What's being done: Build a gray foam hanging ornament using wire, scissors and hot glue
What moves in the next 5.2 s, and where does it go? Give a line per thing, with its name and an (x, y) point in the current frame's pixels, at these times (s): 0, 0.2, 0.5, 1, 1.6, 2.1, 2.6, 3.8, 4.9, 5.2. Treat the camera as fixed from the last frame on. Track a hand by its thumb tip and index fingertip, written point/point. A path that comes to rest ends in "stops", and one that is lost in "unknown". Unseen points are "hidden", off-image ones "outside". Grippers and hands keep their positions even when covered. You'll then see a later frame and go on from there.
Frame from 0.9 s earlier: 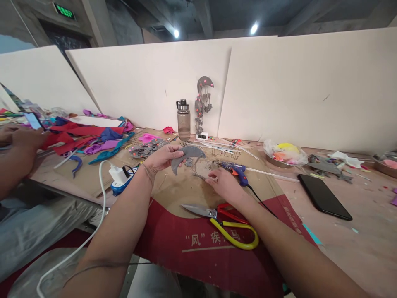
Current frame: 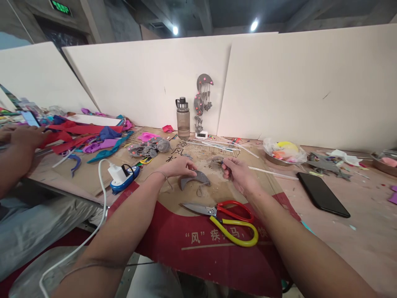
gray foam crescent: (195, 176) (195, 177) (195, 177) (195, 177) (195, 177) (196, 173) (195, 171) hidden (192, 166) (189, 165)
thin gray string: (215, 162) (212, 163) (211, 165) (207, 164) hidden hidden hidden (204, 173) (209, 174) (203, 170)
left hand: (197, 173)/(196, 172) (202, 164)/(201, 168) (217, 173)/(217, 182) (211, 160)/(211, 163) (197, 168)/(193, 168) (192, 178)/(193, 172) (192, 174)/(192, 168) (209, 160)/(207, 161) (187, 168)/(186, 166) (191, 158)/(189, 158)
right hand: (221, 159)/(226, 165) (217, 161)/(222, 167) (213, 161)/(216, 170) (208, 173)/(211, 175) (219, 182)/(211, 179) (212, 183)/(208, 186) unknown

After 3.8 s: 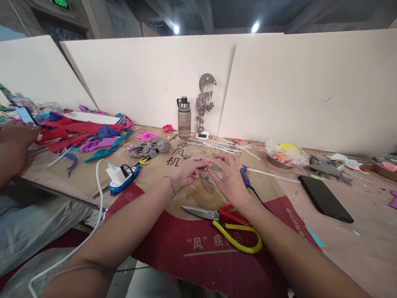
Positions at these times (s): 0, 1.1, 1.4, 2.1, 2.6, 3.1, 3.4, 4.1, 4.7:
thin gray string: (206, 175) (211, 176) (205, 172) (200, 172) (190, 171) (187, 180) (187, 179) (186, 174) (202, 174)
left hand: (212, 162)/(210, 163) (188, 169)/(187, 167) (193, 159)/(190, 160) (207, 161)/(204, 162) (189, 154)/(190, 156) (194, 162)/(193, 165) (194, 162)/(194, 166) (190, 156)/(188, 157) (203, 159)/(199, 163)
right hand: (210, 170)/(207, 162) (214, 165)/(218, 168) (207, 160)/(210, 163) (200, 166)/(201, 169) (195, 183)/(198, 191) (188, 192)/(191, 196) (206, 177)/(201, 180) (201, 186)/(206, 197) (209, 166)/(209, 165)

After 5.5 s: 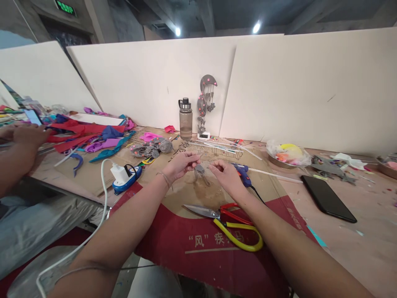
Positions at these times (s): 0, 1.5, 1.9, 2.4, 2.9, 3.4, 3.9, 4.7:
thin gray string: (201, 174) (206, 174) (207, 174) (205, 172) (202, 147) (195, 145) (209, 172) (198, 173)
left hand: (202, 157)/(198, 160) (211, 162)/(208, 166) (211, 163)/(207, 166) (192, 151)/(187, 153) (178, 143)/(171, 146) (160, 134)/(155, 142) (215, 164)/(211, 172) (190, 173)/(187, 177)
right hand: (211, 165)/(211, 170) (210, 163)/(210, 164) (211, 163)/(211, 166) (217, 158)/(218, 161) (227, 151)/(227, 155) (229, 151)/(229, 156) (215, 161)/(216, 164) (210, 172)/(208, 174)

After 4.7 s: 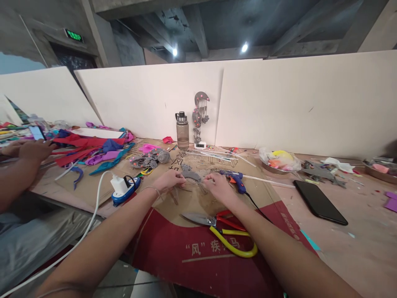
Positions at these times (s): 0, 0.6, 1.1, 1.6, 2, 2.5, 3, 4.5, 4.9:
thin gray string: (195, 181) (189, 179) (186, 177) (186, 179) (186, 178) hidden hidden hidden hidden
blue hot glue gun: (234, 178) (234, 178) (234, 177) (233, 173) (213, 161) (199, 167) stops
left hand: (187, 182)/(184, 186) (182, 170)/(178, 178) (179, 175)/(176, 180) (177, 180)/(175, 182) (175, 180)/(173, 183) (177, 183)/(177, 185) stops
right hand: (206, 180)/(204, 183) (203, 190)/(201, 188) (236, 183)/(240, 181) (233, 179)/(235, 182) (212, 175)/(213, 169) (200, 176)/(201, 174) (197, 175)/(198, 172) stops

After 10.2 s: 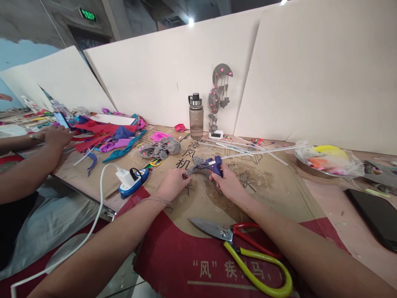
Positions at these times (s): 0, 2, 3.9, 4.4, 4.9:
left hand: (188, 178)/(188, 180) (188, 178)/(189, 180) (189, 179)/(195, 176) stops

